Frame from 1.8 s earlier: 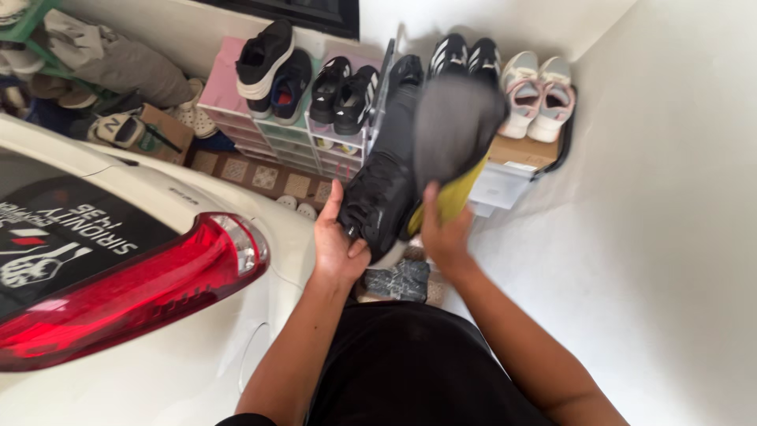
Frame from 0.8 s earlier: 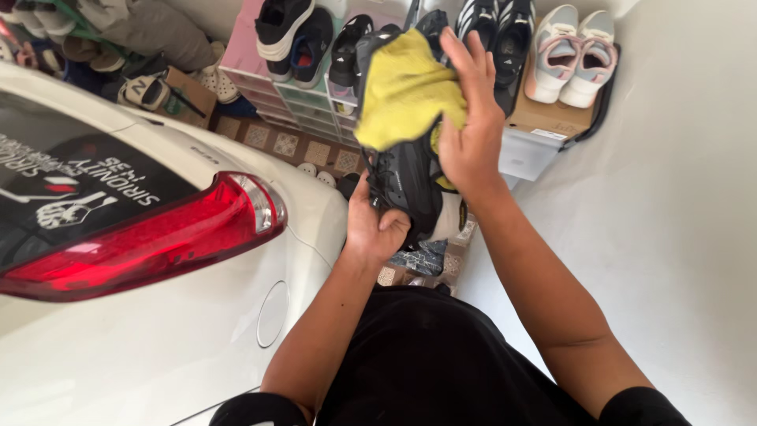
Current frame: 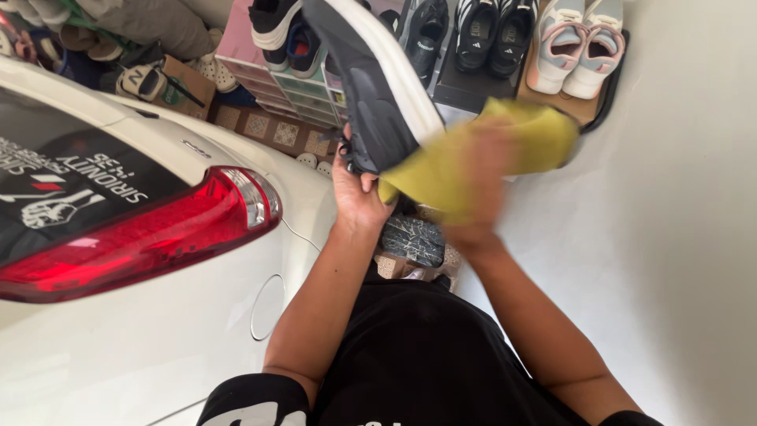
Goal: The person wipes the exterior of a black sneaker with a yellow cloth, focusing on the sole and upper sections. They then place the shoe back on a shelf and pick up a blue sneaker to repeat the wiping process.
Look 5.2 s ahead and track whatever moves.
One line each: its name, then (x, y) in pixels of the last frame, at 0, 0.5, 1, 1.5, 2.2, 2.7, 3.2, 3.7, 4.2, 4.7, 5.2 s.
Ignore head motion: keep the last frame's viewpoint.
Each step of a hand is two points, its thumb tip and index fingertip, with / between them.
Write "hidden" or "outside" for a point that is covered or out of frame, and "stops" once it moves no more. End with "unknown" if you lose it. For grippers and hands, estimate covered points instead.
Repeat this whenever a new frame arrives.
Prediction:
black sneaker with white sole: (376, 92) (357, 63) outside outside outside outside outside outside (263, 9) (247, 32) (247, 32)
black sneaker with white sole: (272, 20) (272, 20) (272, 20) (272, 20) (272, 20) outside outside outside (304, 3) outside (427, 88)
yellow and gray cloth: (473, 156) (411, 194) (380, 141) (319, 62) (291, 31) (299, 57) (309, 57) (293, 44) (291, 43) (349, 4) (433, 1)
left hand: (347, 127)/(356, 128) (332, 101)/(348, 94) outside outside (253, 5)/(258, 12) outside outside/(291, 5) (256, 8)/(243, 2) (253, 18)/(236, 5) outside (404, 60)/(420, 51)
right hand: (437, 176)/(438, 144) (421, 157)/(395, 157) (390, 120)/(383, 131) (322, 49)/(329, 72) (295, 16)/(298, 27) (296, 52)/(308, 28) (324, 70)/(321, 52) (277, 11)/outside (284, 26)/(294, 18) (337, 23)/outside (447, 46)/outside

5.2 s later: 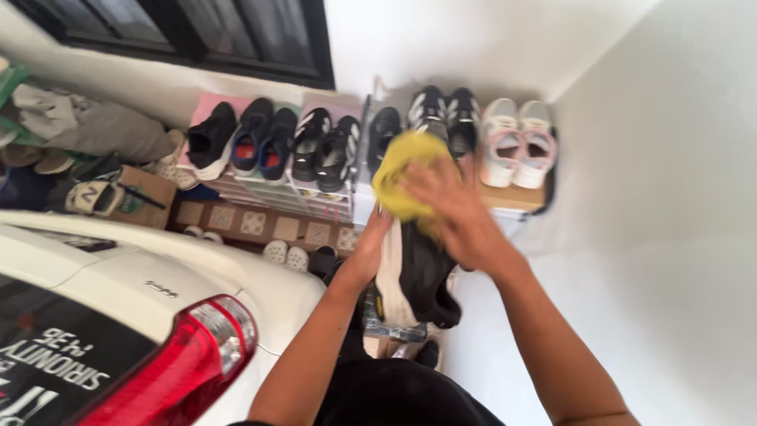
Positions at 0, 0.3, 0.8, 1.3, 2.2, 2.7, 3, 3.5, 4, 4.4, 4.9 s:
black sneaker with white sole: (416, 254) (434, 244) (423, 349) (422, 297) (367, 284) (378, 273) (341, 248) (376, 213) (351, 246) (343, 252) (352, 259)
yellow and gray cloth: (412, 175) (445, 268) (419, 266) (420, 229) (374, 243) (397, 198) (417, 267) (474, 264) (409, 270) (401, 286) (398, 295)
left hand: (387, 210)/(400, 188) (388, 241)/(412, 224) (370, 265)/(393, 244) (375, 259)/(391, 238) (306, 252)/(341, 234) (328, 237)/(374, 226) (283, 233)/(343, 212) (327, 204)/(344, 188) (308, 242)/(336, 222) (307, 247)/(337, 226) (308, 261)/(342, 230)
right hand: (430, 210)/(413, 170) (457, 299)/(417, 283) (415, 328)/(381, 323) (436, 221)/(414, 203) (418, 273)/(412, 283) (417, 246)/(398, 241) (430, 238)/(421, 248) (490, 253)/(470, 252) (396, 308)/(388, 285) (404, 329)/(386, 308) (418, 320)/(413, 299)

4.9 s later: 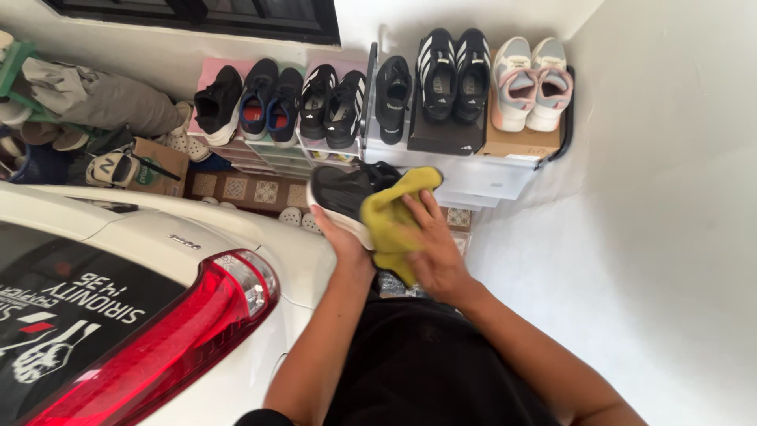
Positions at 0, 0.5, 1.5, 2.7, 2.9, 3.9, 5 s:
black sneaker with white sole: (352, 198) (385, 218) (406, 243) (434, 252) (432, 252) (428, 265) (449, 236)
yellow and gray cloth: (397, 220) (416, 288) (455, 191) (457, 210) (467, 171) (436, 216) (475, 165)
left hand: (311, 204)/(342, 175) (354, 206)/(400, 198) (392, 215)/(444, 220) (417, 211)/(432, 217) (406, 211)/(415, 215) (411, 228)/(422, 226) (439, 166)/(440, 143)
right hand: (419, 242)/(412, 222) (452, 255)/(443, 241) (452, 210)/(452, 194) (449, 217)/(436, 206) (462, 192)/(456, 174) (433, 211)/(428, 199) (474, 178)/(468, 159)

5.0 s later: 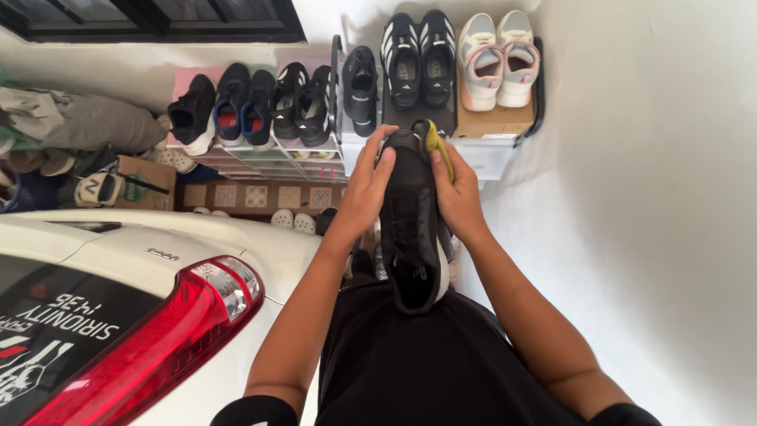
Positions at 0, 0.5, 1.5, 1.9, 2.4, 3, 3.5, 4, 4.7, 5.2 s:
black sneaker with white sole: (412, 219) (420, 221) (424, 236) (428, 238) (416, 235) (411, 234) (405, 223) (363, 195) (407, 104) (454, 87)
yellow and gray cloth: (435, 144) (438, 148) (448, 174) (454, 160) (441, 163) (421, 190) (422, 204) (406, 197) (434, 233) (455, 215)
left hand: (391, 149)/(394, 125) (411, 130)/(431, 130) (426, 144)/(434, 146) (427, 144)/(437, 142) (415, 143)/(424, 144) (415, 141)/(423, 145) (399, 132)/(408, 136) (313, 112)/(328, 110) (284, 45)/(305, 35) (402, 119)/(418, 119)
right hand: (435, 157)/(429, 139) (437, 147)/(432, 126) (447, 182)/(450, 164) (443, 158)/(449, 143) (429, 171)/(430, 157) (419, 194)/(416, 183) (411, 210)/(412, 202) (396, 216)/(392, 200) (438, 190)/(440, 159) (460, 177)/(455, 153)

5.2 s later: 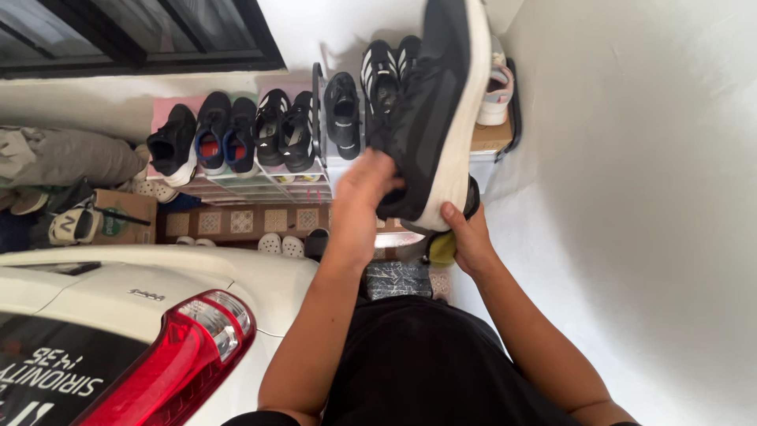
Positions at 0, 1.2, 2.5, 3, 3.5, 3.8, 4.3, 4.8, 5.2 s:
black sneaker with white sole: (435, 118) (410, 118) (395, 140) (391, 171) (412, 190) (421, 203) (441, 234) (384, 172) (345, 157)
yellow and gray cloth: (442, 240) (422, 195) (529, 192) (456, 220) (446, 243) (455, 239) (500, 275) (431, 253) (429, 238)
left hand: (386, 153)/(402, 152) (355, 152)/(388, 159) (342, 183)/(390, 176) (338, 196)/(380, 185) (357, 177)/(403, 186) (396, 193)/(436, 201) (401, 209)/(441, 220) (340, 197)/(372, 200) (293, 186)/(334, 178)
right hand: (445, 204)/(439, 178) (397, 218)/(382, 189) (557, 186)/(555, 170) (476, 225)/(463, 195) (474, 262)/(457, 234) (482, 261)/(478, 229) (491, 274)/(507, 257) (420, 252)/(430, 241) (444, 230)/(442, 213)

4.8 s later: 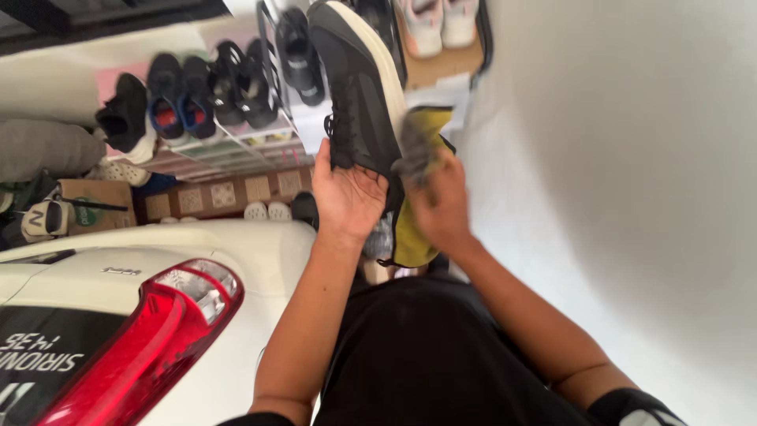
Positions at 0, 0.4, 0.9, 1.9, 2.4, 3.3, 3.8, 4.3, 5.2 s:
black sneaker with white sole: (361, 101) (318, 89) (344, 96) (341, 172) (352, 222) (394, 330) (391, 317) (397, 305) (410, 273)
yellow and gray cloth: (420, 178) (418, 169) (423, 213) (417, 133) (428, 213) (398, 247) (390, 221) (389, 215) (420, 157)
left hand: (321, 135)/(353, 132) (271, 129)/(311, 113) (303, 141)/(328, 129) (377, 208)/(370, 205) (349, 240)/(334, 233) (397, 288)/(386, 270) (348, 246)/(343, 276) (366, 250)/(381, 251) (376, 247)/(379, 235)
right hand: (409, 179)/(417, 164) (432, 158)/(428, 142) (445, 173)/(426, 173) (409, 138)/(405, 125) (418, 198)/(409, 195) (407, 261)/(396, 248) (399, 240)/(396, 232) (400, 231)/(404, 226) (427, 171)/(425, 173)

